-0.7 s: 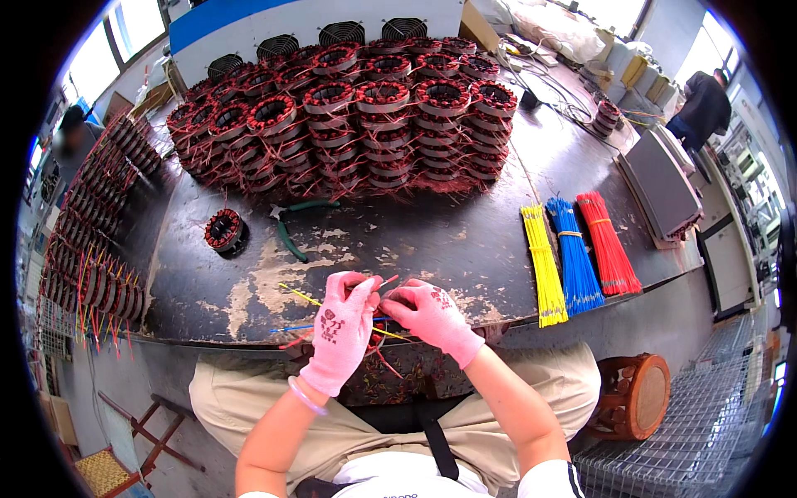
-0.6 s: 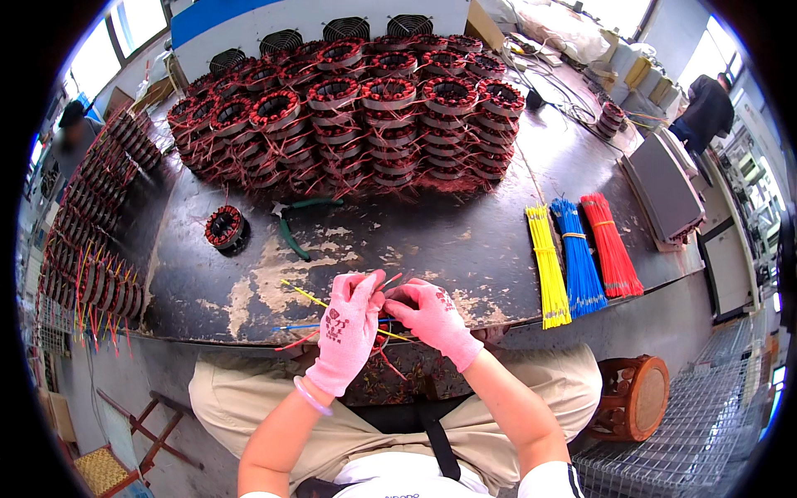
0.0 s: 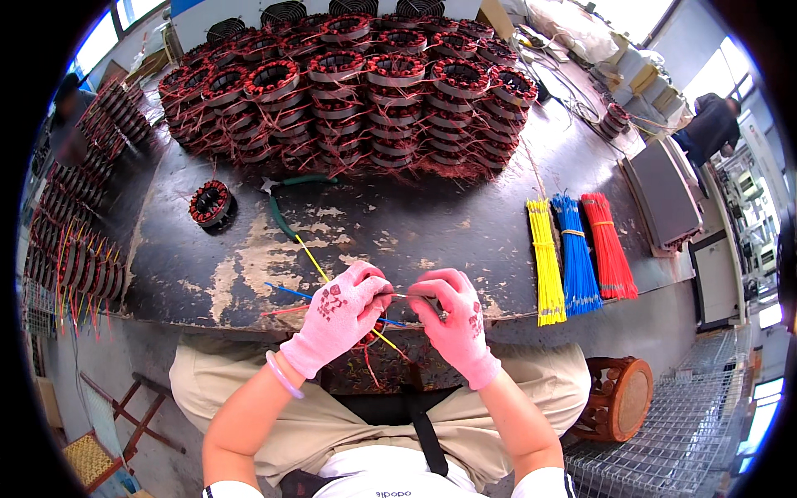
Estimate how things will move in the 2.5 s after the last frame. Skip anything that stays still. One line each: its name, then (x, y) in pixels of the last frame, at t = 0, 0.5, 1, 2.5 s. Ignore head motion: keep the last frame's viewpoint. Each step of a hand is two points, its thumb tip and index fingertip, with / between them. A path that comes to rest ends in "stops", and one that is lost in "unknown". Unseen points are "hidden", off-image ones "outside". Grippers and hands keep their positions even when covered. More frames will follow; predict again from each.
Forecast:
left hand: (383, 301)/(385, 291) (387, 302)/(387, 294) (397, 311)/(397, 301) (400, 315)/(400, 304)
right hand: (415, 302)/(413, 292) (410, 292)/(405, 284) (414, 296)/(415, 284) (415, 311)/(412, 318)

